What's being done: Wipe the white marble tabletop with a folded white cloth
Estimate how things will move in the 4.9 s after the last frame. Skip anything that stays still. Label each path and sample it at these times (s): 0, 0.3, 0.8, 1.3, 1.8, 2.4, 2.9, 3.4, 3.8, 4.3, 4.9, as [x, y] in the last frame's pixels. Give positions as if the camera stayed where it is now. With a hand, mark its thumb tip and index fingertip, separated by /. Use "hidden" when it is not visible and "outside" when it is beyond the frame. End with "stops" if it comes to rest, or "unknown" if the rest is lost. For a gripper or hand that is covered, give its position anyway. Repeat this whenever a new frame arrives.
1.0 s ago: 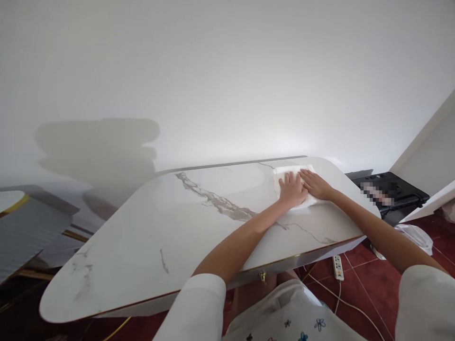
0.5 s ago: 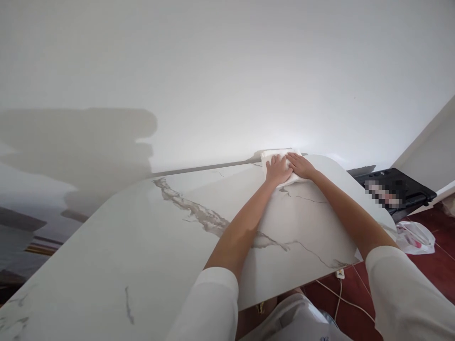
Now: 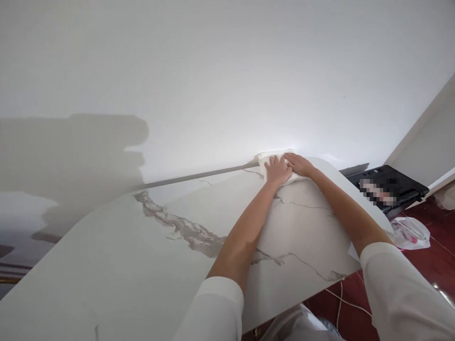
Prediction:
folded white cloth: [280, 168] [284, 171] [292, 195] [299, 234] [317, 235] [291, 183] [281, 172] [291, 169] [296, 181] [306, 212] [326, 235]
left hand: [289, 166]/[283, 158] [292, 171]/[286, 161] [302, 196]/[292, 180] [311, 240]/[299, 212] [330, 241]/[315, 213] [300, 182]/[292, 170] [290, 172]/[283, 162] [302, 172]/[294, 161] [307, 181]/[299, 169] [318, 217]/[307, 196] [343, 243]/[326, 215]
right hand: [287, 163]/[283, 157] [290, 168]/[285, 160] [299, 189]/[291, 177] [307, 228]/[297, 206] [323, 228]/[311, 207] [296, 177]/[291, 168] [287, 167]/[282, 159] [298, 167]/[292, 159] [304, 175]/[298, 167] [314, 207]/[305, 191] [334, 230]/[321, 209]

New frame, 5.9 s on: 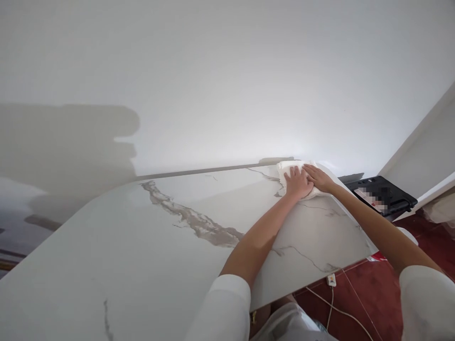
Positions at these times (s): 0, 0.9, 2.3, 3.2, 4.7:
folded white cloth: [299, 180] [297, 169] [327, 224] [318, 189] [305, 168]
left hand: [309, 180]/[303, 170] [307, 168]/[301, 161] [341, 228]/[329, 205] [329, 191]/[321, 178] [314, 168]/[308, 161]
right hand: [306, 176]/[301, 168] [303, 165]/[298, 159] [336, 219]/[326, 201] [324, 186]/[317, 176] [311, 165]/[307, 159]

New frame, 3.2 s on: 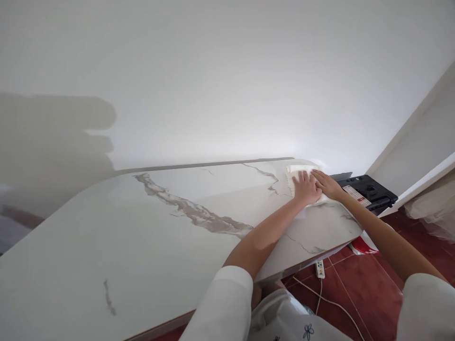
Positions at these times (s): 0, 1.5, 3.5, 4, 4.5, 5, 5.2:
folded white cloth: [309, 185] [297, 166] [176, 267] [24, 331] [16, 265] [87, 204] [103, 192]
left hand: [318, 186]/[311, 175] [306, 166]/[300, 159] [182, 271]/[191, 235] outside/[42, 279] outside/[37, 229] [76, 200]/[94, 185] [93, 187]/[107, 176]
right hand: [314, 182]/[308, 173] [303, 163]/[299, 158] unknown

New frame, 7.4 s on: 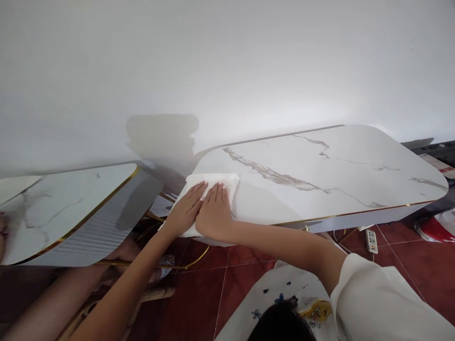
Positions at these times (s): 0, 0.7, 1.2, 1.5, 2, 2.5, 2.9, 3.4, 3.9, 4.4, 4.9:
folded white cloth: [205, 206] [227, 191] [234, 162] [236, 154] [236, 148] [243, 148] [246, 151] [240, 172] [233, 202] [246, 191] [252, 157]
left hand: [201, 200]/[208, 183] [222, 186]/[228, 173] [230, 159]/[234, 151] [231, 151]/[236, 143] [233, 144]/[237, 140] [241, 145]/[244, 139] [244, 149]/[247, 142] [238, 170]/[243, 161] [229, 199]/[232, 180] [244, 188]/[246, 172] [250, 155]/[251, 147]
right hand: [201, 207]/[211, 187] [222, 193]/[230, 176] [231, 164]/[236, 152] [232, 154]/[238, 144] [235, 146]/[239, 138] [242, 146]/[247, 138] [245, 151]/[250, 141] [240, 173]/[245, 160] [230, 206]/[234, 185] [246, 195]/[248, 177] [251, 159]/[253, 148]

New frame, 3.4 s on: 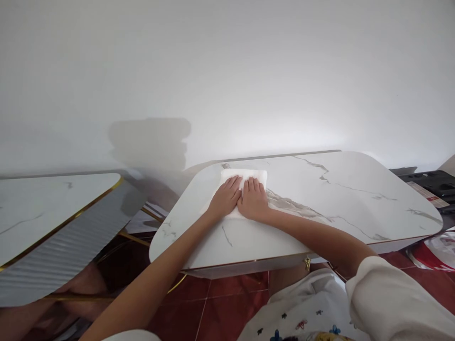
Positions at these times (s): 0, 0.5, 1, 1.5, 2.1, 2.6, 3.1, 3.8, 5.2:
folded white cloth: [241, 192] [232, 227] [247, 214] [253, 177] [252, 163] [259, 163] [259, 171] [251, 222] [265, 165]
left hand: [239, 191]/[244, 181] [227, 223]/[233, 202] [244, 211]/[248, 193] [251, 174]/[253, 165] [250, 160]/[252, 155] [259, 159]/[260, 154] [259, 168]/[261, 160] [251, 216]/[252, 199] [266, 162]/[266, 155]
right hand: [241, 194]/[247, 180] [229, 232]/[235, 208] [247, 220]/[250, 199] [252, 179]/[255, 168] [252, 163]/[254, 155] [261, 163]/[261, 155] [261, 172]/[263, 162] [252, 226]/[255, 203] [268, 167]/[268, 157]

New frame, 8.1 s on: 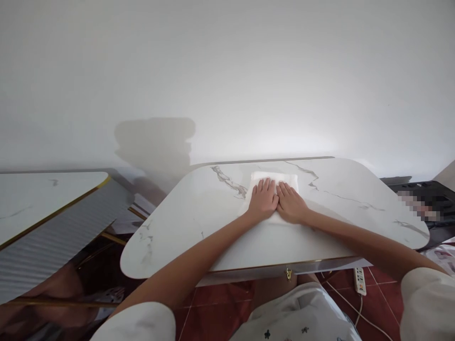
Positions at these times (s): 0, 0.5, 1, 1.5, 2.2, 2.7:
folded white cloth: [273, 197] [271, 173] [271, 165] [274, 166] [279, 175] [282, 197]
left hand: [274, 195]/[274, 181] [273, 171]/[272, 163] [273, 160]/[273, 156] [274, 161]/[275, 157] [281, 172]/[280, 167] [283, 192]/[282, 182]
right hand: [277, 200]/[277, 186] [274, 176]/[275, 165] [276, 164]/[276, 157] [279, 162]/[280, 156] [285, 172]/[286, 165] [289, 190]/[288, 180]

